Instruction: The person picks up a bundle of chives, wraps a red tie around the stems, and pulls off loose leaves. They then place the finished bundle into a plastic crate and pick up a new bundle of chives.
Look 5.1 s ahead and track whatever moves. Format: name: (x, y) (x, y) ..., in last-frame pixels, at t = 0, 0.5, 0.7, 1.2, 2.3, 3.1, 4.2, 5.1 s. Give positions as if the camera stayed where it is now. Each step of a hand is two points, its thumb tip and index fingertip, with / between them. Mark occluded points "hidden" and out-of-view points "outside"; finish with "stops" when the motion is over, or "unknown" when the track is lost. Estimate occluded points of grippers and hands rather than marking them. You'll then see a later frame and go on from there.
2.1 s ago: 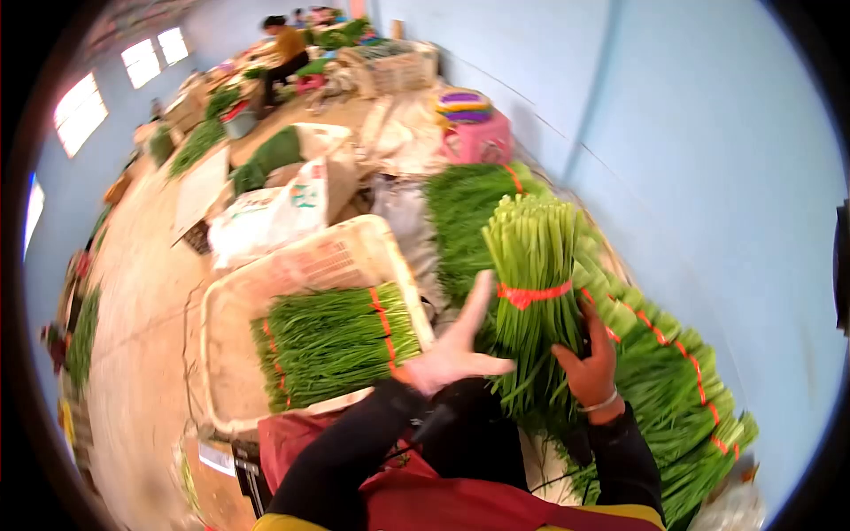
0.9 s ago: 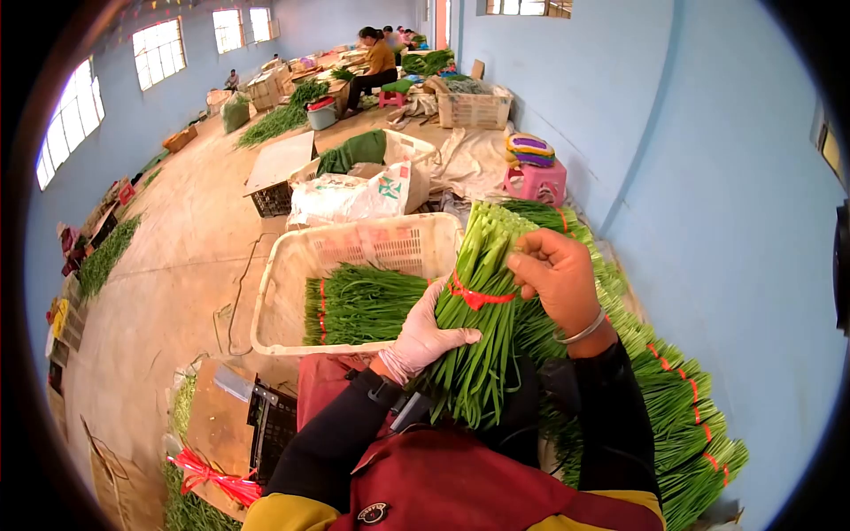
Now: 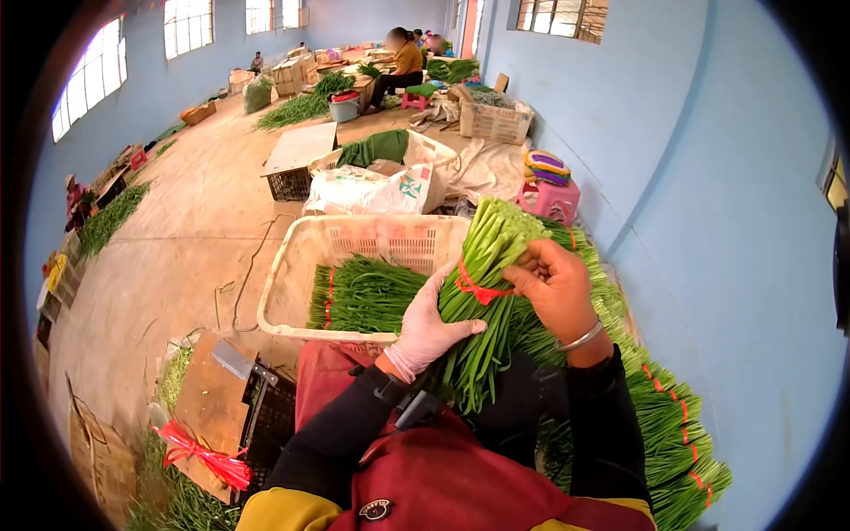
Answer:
bundle of chives with red tie: (483, 305) (490, 306) (469, 298) (330, 313) (355, 418) (343, 416) (337, 414) (348, 420)
left hand: (485, 321)/(459, 261) (484, 327)/(465, 258) (461, 313)/(446, 254) (318, 339)/(337, 277) (351, 441)/(338, 405) (344, 447)/(325, 395) (336, 438)/(316, 394) (351, 450)/(335, 387)
right hand: (507, 268)/(518, 258) (650, 206)/(657, 205) (805, 272)/(793, 271) (496, 294)/(493, 261) (395, 383)/(386, 375) (391, 394)/(390, 384) (379, 389)/(377, 373) (364, 392)/(357, 384)

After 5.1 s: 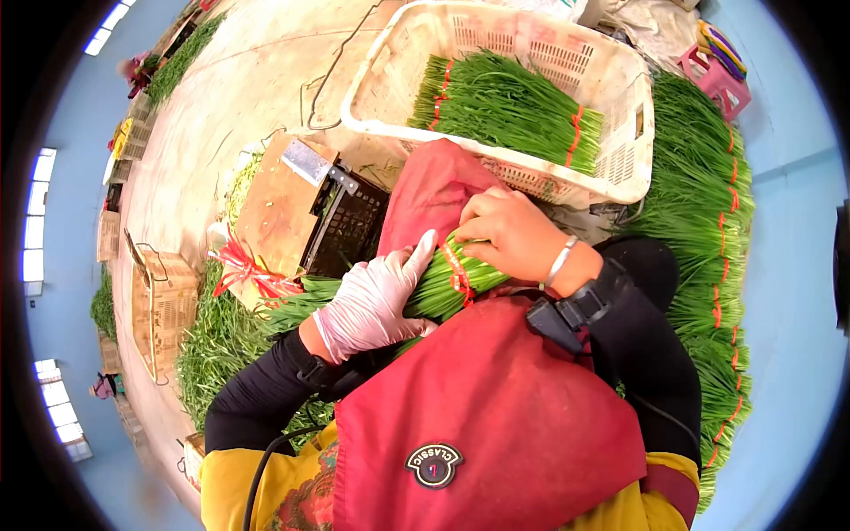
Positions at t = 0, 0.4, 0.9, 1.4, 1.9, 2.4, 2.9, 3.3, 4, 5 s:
bundle of chives with red tie: (436, 283) (418, 277) (403, 234) (434, 238) (448, 235) stops
left hand: (428, 325)/(429, 227) (412, 316)/(408, 231) (362, 241)/(402, 226) (377, 229)/(417, 183) (443, 278)/(435, 177) (441, 275)/(434, 178) (436, 273)/(429, 179) (432, 271)/(431, 182) unknown
right hand: (471, 245)/(463, 230) (562, 152)/(560, 161) (531, 211)/(534, 139) (515, 173)/(520, 148) (506, 193)/(509, 187) (513, 175)/(525, 170) (541, 197)/(535, 188) (533, 184)/(537, 176) (506, 202)/(506, 198) (583, 142)/(586, 128)

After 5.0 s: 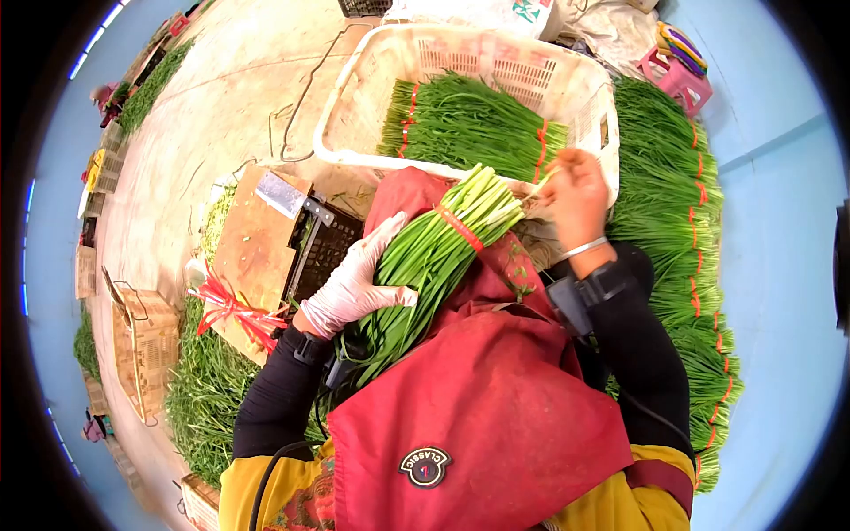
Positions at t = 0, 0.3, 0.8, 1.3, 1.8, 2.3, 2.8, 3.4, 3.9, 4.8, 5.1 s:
right hand: (554, 163)/(556, 150) (518, 238)/(527, 231) (500, 215)/(500, 219) (612, 170)/(612, 178) (585, 229)/(580, 220) (477, 208)/(481, 206) (472, 204)/(479, 197) (494, 208)/(483, 203) (487, 208)/(482, 204) (529, 234)/(524, 218) (484, 199)/(491, 198)

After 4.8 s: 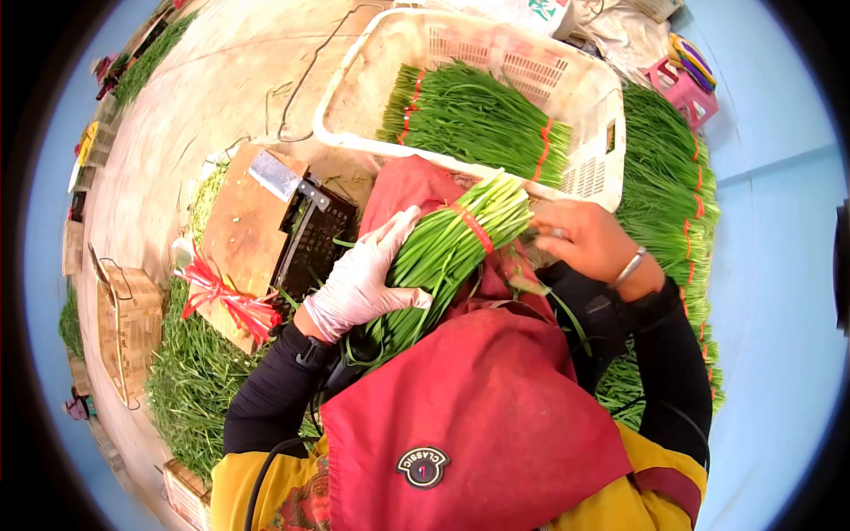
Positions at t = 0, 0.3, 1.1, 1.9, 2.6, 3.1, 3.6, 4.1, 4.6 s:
bundle of chives with red tie: (441, 254) (443, 256) (421, 262) (438, 257) (438, 252) (440, 252) (434, 254) (510, 181) (587, 208)
left hand: (426, 299)/(413, 204) (428, 299)/(415, 206) (394, 273)/(390, 207) (425, 303)/(412, 200) (426, 300)/(413, 199) (426, 300)/(416, 199) (430, 292)/(414, 207) (503, 245)/(481, 81) (565, 232)/(550, 128)
right hand: (542, 238)/(538, 222) (498, 199)/(504, 198) (503, 199)/(499, 177) (527, 199)/(531, 191) (536, 189)/(531, 181) (555, 164)/(547, 167) (492, 270)/(492, 262) (536, 213)/(578, 106) (659, 213)/(687, 108)

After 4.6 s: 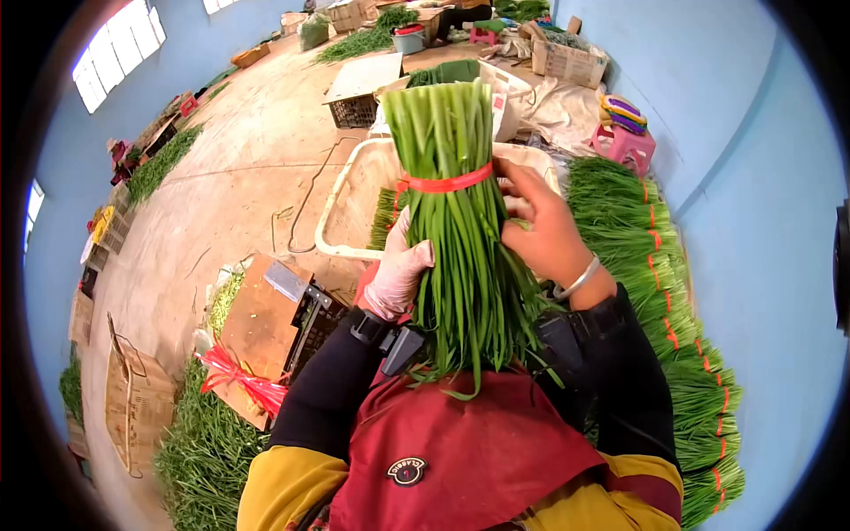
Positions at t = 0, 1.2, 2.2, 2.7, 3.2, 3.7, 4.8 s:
bundle of chives with red tie: (458, 232) (428, 212) (427, 204) (420, 180) (424, 192) (423, 219) (421, 216)
left hand: (439, 242)/(442, 201) (409, 210)/(410, 180) (377, 152)/(404, 141) (373, 142)/(384, 133) (351, 156)/(393, 133) (370, 185)/(401, 174) (370, 196)/(406, 182)
right hand: (504, 220)/(493, 156) (480, 205)/(466, 167) (504, 276)/(495, 244) (507, 233)/(533, 139) (478, 227)/(496, 169) (504, 240)/(487, 216) (470, 250)/(452, 224)

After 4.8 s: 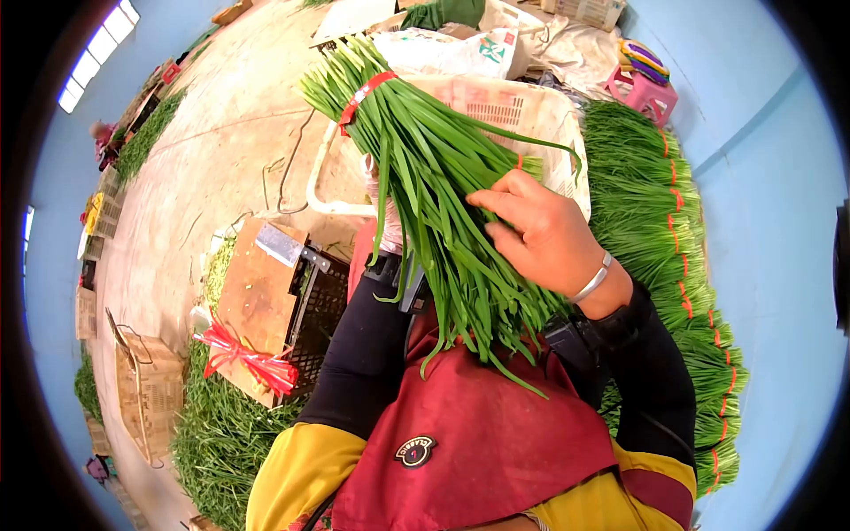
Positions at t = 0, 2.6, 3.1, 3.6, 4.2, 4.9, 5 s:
bundle of chives with red tie: (432, 179) (407, 181) (417, 182) (435, 184) (419, 185) (428, 177) (432, 179)
right hand: (499, 229)/(477, 196) (492, 234)/(470, 204) (484, 226)/(478, 208) (511, 228)/(514, 222) (509, 259)/(499, 245) (552, 212)/(543, 206) (596, 211)/(584, 198)

